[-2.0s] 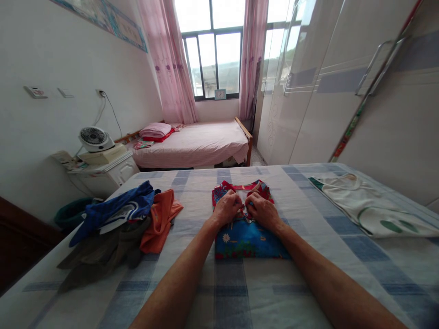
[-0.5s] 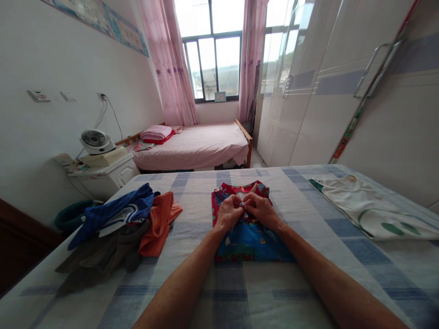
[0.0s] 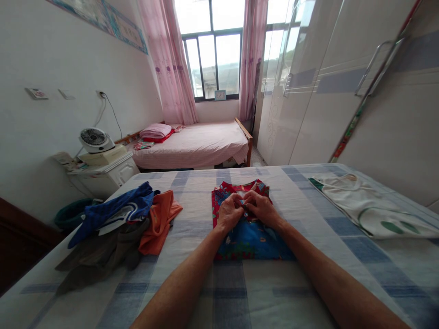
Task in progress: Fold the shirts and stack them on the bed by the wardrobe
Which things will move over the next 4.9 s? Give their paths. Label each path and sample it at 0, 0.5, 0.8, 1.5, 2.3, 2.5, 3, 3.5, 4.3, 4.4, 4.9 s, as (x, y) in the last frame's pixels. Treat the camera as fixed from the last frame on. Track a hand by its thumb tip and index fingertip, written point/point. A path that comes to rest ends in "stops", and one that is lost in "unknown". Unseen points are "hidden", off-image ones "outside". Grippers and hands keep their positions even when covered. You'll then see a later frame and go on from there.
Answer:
left hand: (240, 209)/(243, 202) (240, 209)/(244, 200) (240, 207)/(246, 204) (245, 214)/(245, 213) (242, 220)/(243, 218) (244, 220)/(245, 219) (244, 221)/(245, 220) (242, 223)/(247, 218) (231, 262)/(239, 243) (222, 251)/(233, 242) (229, 242)/(238, 237)
right hand: (248, 206)/(244, 201) (247, 203)/(246, 205) (251, 203)/(245, 204) (252, 209)/(247, 210) (251, 219)/(248, 218) (248, 219)/(246, 218) (249, 218)/(248, 217) (249, 218)/(248, 219) (268, 245)/(259, 237) (283, 254)/(267, 244) (277, 241)/(267, 235)

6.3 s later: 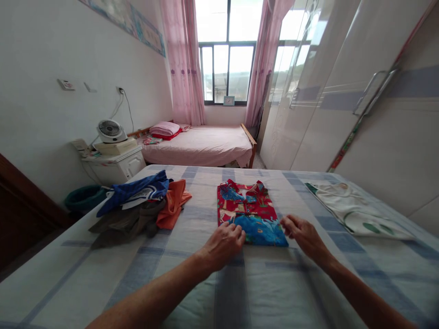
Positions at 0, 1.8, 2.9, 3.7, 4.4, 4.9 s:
orange T-shirt: (173, 203) (173, 203) (175, 199) (201, 221) (244, 214) (237, 211)
left hand: (239, 241)/(244, 239) (228, 214)/(230, 216) (179, 195)/(183, 195) (217, 208)/(222, 207) (208, 210)/(209, 202) (197, 196)/(201, 195)
right hand: (282, 218)/(281, 228) (334, 196)/(337, 185) (256, 215)/(251, 208) (239, 243)/(232, 221) (284, 198)/(284, 198) (273, 204)/(270, 202)

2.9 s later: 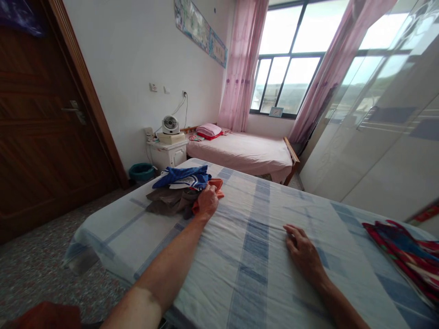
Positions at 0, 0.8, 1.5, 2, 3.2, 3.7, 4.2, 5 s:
orange T-shirt: (211, 193) (231, 220) (275, 232) (270, 226) (286, 231) (279, 235) (280, 235) (274, 269)
left hand: (215, 190)/(218, 191) (249, 215)/(254, 216) (238, 214)/(240, 206) (232, 196)/(235, 197) (231, 187)/(233, 178) (218, 219)/(231, 213) (228, 202)/(230, 203) (226, 201)/(223, 199)
right hand: (289, 238)/(283, 229) (265, 259)/(262, 233) (331, 232)/(330, 233) (315, 233)/(310, 230) (348, 223)/(346, 212) (316, 300)/(309, 293) (308, 292)/(307, 298) (344, 250)/(337, 246)

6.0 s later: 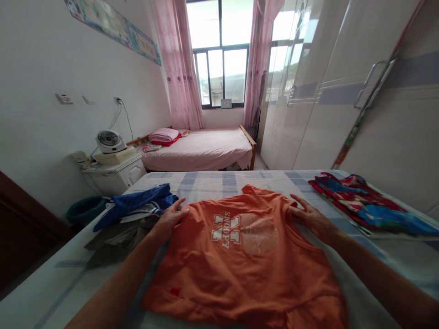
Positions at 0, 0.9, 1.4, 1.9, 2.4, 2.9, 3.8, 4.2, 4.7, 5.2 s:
orange T-shirt: (244, 251) (244, 250) (239, 150) (241, 200) (244, 205) (245, 204) (246, 211) stops
left hand: (191, 209)/(185, 199) (196, 212)/(197, 207) (184, 141)/(184, 132) (197, 209)/(196, 202) (194, 212)/(195, 202) (190, 206)/(191, 198) (191, 213)/(192, 210) (209, 218)/(214, 210) (194, 201)/(190, 202) (204, 196)/(205, 192)
right hand: (289, 208)/(288, 196) (282, 216)/(276, 211) (298, 145)/(297, 137) (290, 208)/(288, 199) (303, 206)/(301, 195) (313, 207)/(302, 199) (311, 220)/(306, 215) (294, 208)/(287, 202) (287, 203)/(286, 198) (286, 206)/(284, 202)

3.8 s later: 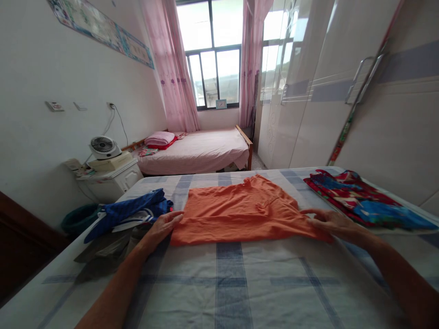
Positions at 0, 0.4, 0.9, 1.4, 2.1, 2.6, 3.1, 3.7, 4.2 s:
left hand: (184, 218)/(187, 215) (203, 222)/(209, 214) (189, 205)/(185, 206) (199, 199)/(201, 195) (249, 205)/(252, 205) (250, 203)/(250, 202) (252, 252)/(252, 233) (206, 223)/(203, 212) (202, 214)/(201, 210)
right hand: (306, 219)/(302, 214) (289, 208)/(282, 202) (283, 203)/(282, 197) (282, 206)/(280, 201) (275, 210)/(269, 201) (275, 209)/(270, 203) (270, 215)/(263, 205) (267, 220)/(261, 210) (268, 214)/(262, 209)

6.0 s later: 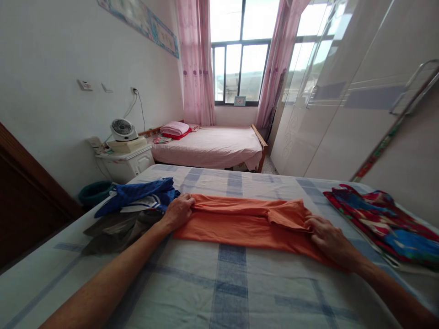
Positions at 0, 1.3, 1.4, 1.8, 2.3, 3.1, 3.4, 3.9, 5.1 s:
left hand: (189, 206)/(194, 207) (209, 205)/(208, 199) (216, 210)/(218, 204) (209, 213)/(214, 212) (193, 208)/(195, 210) (191, 207)/(195, 202) (188, 206)/(192, 206) (206, 209)/(206, 200) (231, 213)/(232, 206)
right hand: (313, 231)/(305, 227) (298, 212)/(292, 205) (303, 210)/(300, 203) (304, 236)/(299, 228) (305, 230)/(301, 232) (305, 237)/(300, 235) (309, 233)/(303, 234) (298, 229)/(291, 226) (292, 215)/(290, 206)

